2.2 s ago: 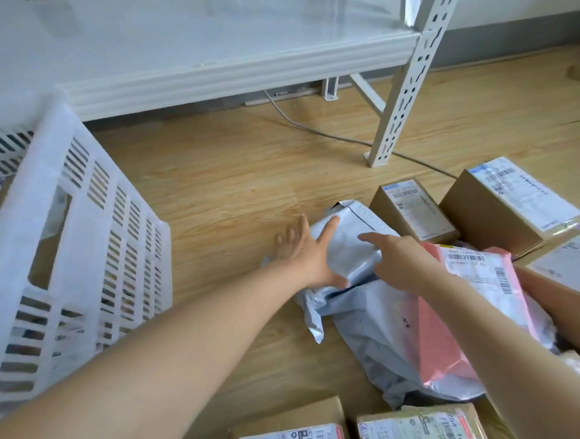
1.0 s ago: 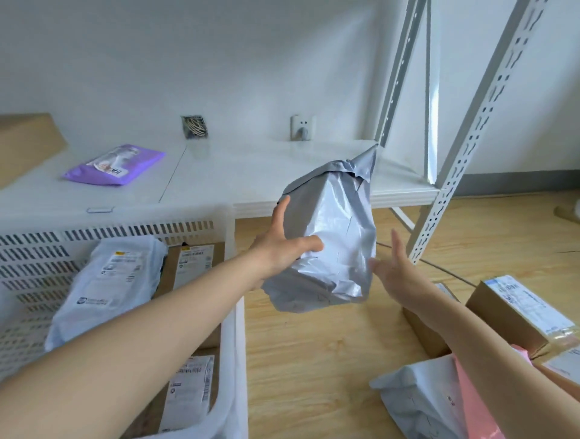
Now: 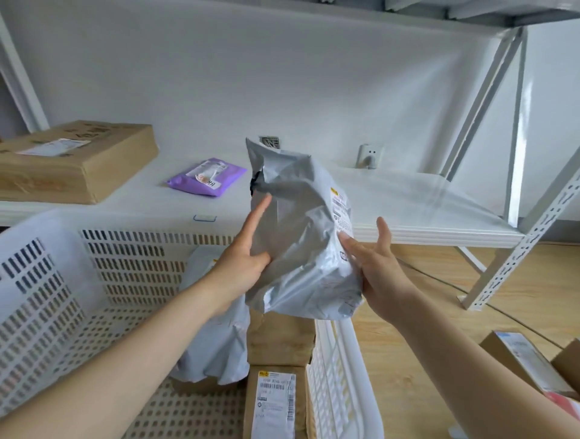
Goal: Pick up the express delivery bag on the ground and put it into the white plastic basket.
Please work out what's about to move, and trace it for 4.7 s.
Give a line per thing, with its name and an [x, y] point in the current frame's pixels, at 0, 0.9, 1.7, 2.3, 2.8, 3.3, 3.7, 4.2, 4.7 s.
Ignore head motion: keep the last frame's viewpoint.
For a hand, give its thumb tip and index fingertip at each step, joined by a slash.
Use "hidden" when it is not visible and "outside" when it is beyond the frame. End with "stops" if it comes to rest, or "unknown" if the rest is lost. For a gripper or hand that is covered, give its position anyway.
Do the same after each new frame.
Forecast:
small gray delivery bag: [302, 235] [179, 260] [142, 332] [148, 337] [152, 354] stops
pink delivery bag: [564, 404] [564, 404] [564, 404] [564, 404] [564, 404] [564, 404] [564, 404] [564, 404] outside
left hand: [273, 248]/[274, 189] [162, 231]/[161, 198] [132, 312]/[146, 282] [130, 322]/[138, 306] [148, 266]/[129, 280] [268, 253]/[261, 247] [374, 275]/[364, 258] [469, 340]/[459, 323] [525, 408]/[514, 384]
right hand: [338, 238]/[376, 215] [195, 249]/[213, 212] [153, 324]/[161, 300] [139, 337]/[143, 315] [195, 287]/[208, 293] [340, 286]/[349, 295] [482, 316]/[487, 329] outside outside

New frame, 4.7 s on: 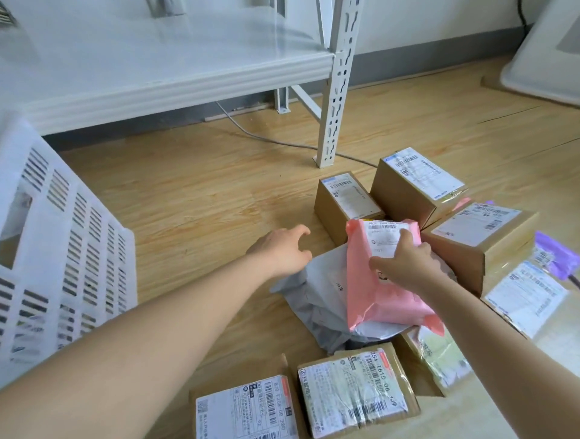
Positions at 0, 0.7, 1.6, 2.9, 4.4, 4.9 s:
pink delivery bag: [388, 274] [343, 247] [14, 130] [57, 362] hidden [60, 331]
left hand: [307, 248]/[309, 228] [305, 246]/[295, 211] outside outside/[15, 312] [199, 193]/[205, 179] [313, 243]/[326, 230]
right hand: [371, 260]/[402, 230] [325, 246]/[373, 196] [1, 118]/outside [6, 358]/[28, 308] [341, 177]/[308, 165] [414, 275]/[398, 250]

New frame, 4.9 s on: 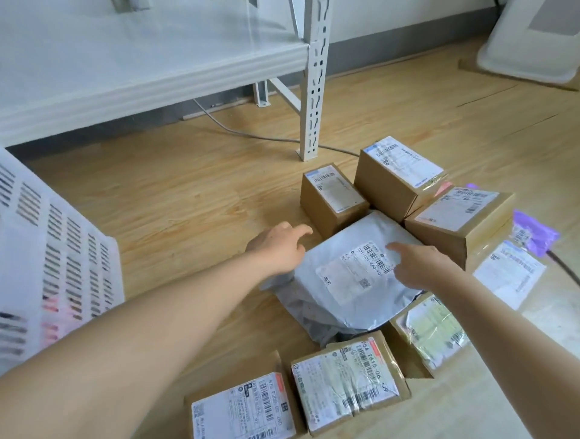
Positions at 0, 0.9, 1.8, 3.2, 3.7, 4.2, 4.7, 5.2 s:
large gray delivery bag: [349, 279] [322, 271] [12, 137] outside outside outside stops
left hand: [299, 239]/[311, 225] [302, 255]/[309, 230] outside outside outside outside outside [49, 166]/[67, 160]
right hand: [399, 264]/[383, 239] [357, 262]/[354, 231] [41, 53]/outside outside outside outside outside [166, 181]/[183, 188]

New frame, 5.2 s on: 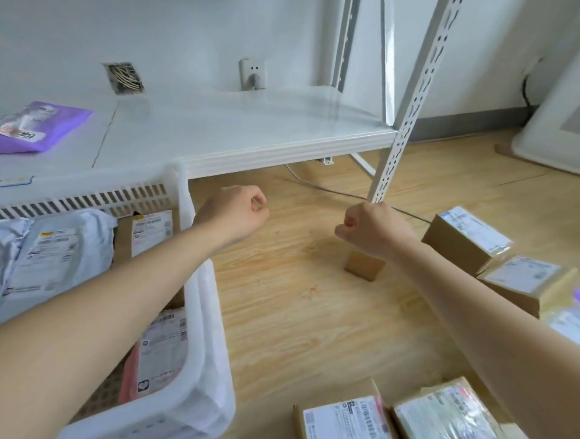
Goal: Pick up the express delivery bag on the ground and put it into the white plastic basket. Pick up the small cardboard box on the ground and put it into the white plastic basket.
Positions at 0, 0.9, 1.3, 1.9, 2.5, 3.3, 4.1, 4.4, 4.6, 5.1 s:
small cardboard box with white label: [343, 415] [343, 415] [345, 425] [330, 342] [315, 200] [53, 249] [57, 389] [52, 404] [60, 403] [72, 411]
left hand: [265, 204]/[267, 201] outside/[339, 365] outside/[336, 354] [329, 360]/[313, 311] [303, 216]/[289, 164] outside/[5, 187] outside/[46, 356] [11, 408]/[48, 372] [10, 418]/[47, 385] outside/[72, 408]
right hand: [336, 223]/[346, 230] [379, 422]/[351, 362] outside/[348, 357] [361, 355]/[354, 310] [336, 206]/[335, 165] [66, 220]/[54, 189] [66, 396]/[72, 351] [58, 395]/[66, 370] [78, 398]/[72, 375] [95, 398]/[91, 390]

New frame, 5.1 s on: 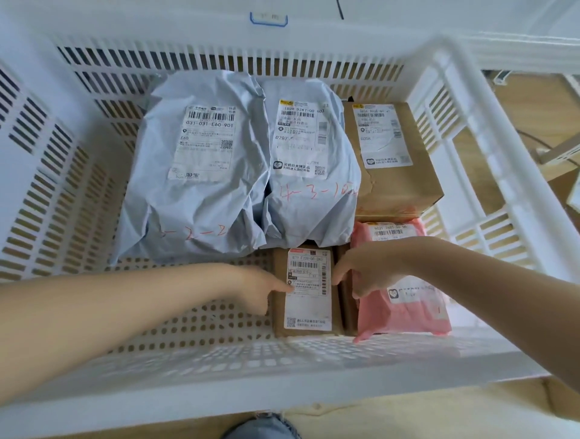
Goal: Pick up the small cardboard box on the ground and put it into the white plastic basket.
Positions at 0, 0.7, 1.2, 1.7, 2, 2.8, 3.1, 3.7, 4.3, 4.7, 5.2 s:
small cardboard box with white label: [306, 291] [316, 270] [316, 270] [316, 270] [316, 270] [316, 270] [316, 270] [316, 270] hidden hidden hidden
small cardboard box with taped label: outside outside outside outside outside outside outside [475, 144] [364, 256] [337, 269] [340, 267]
left hand: [267, 304]/[294, 286] [406, 173]/[403, 181] outside outside outside outside outside [517, 204]/[566, 34] [355, 282]/[365, 175] [323, 289]/[329, 223] [330, 245]/[327, 222]
right hand: [350, 292]/[325, 279] [539, 175]/outside outside outside outside outside outside [497, 148]/outside [416, 234]/[384, 208] [365, 273]/[338, 233] [402, 244]/[370, 230]

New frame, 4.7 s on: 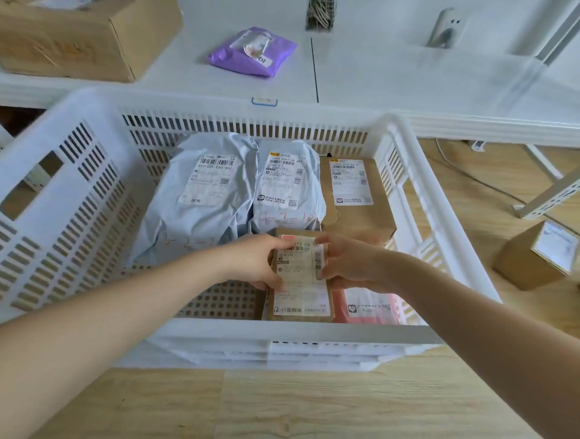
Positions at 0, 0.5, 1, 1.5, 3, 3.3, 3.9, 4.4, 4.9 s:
small cardboard box with yellowish taped label: outside outside outside outside outside outside [516, 157] [255, 205] [211, 266]
left hand: [285, 290]/[298, 241] [293, 255]/[295, 241] [421, 184]/[407, 181] outside outside outside [505, 150]/[476, 66] [239, 199]/[267, 138] [198, 264]/[223, 233]
right hand: [320, 281]/[304, 250] [348, 257]/[328, 248] [522, 205]/[533, 219] outside outside outside [554, 162]/[559, 110] [291, 188]/[275, 151] [237, 247]/[229, 227]

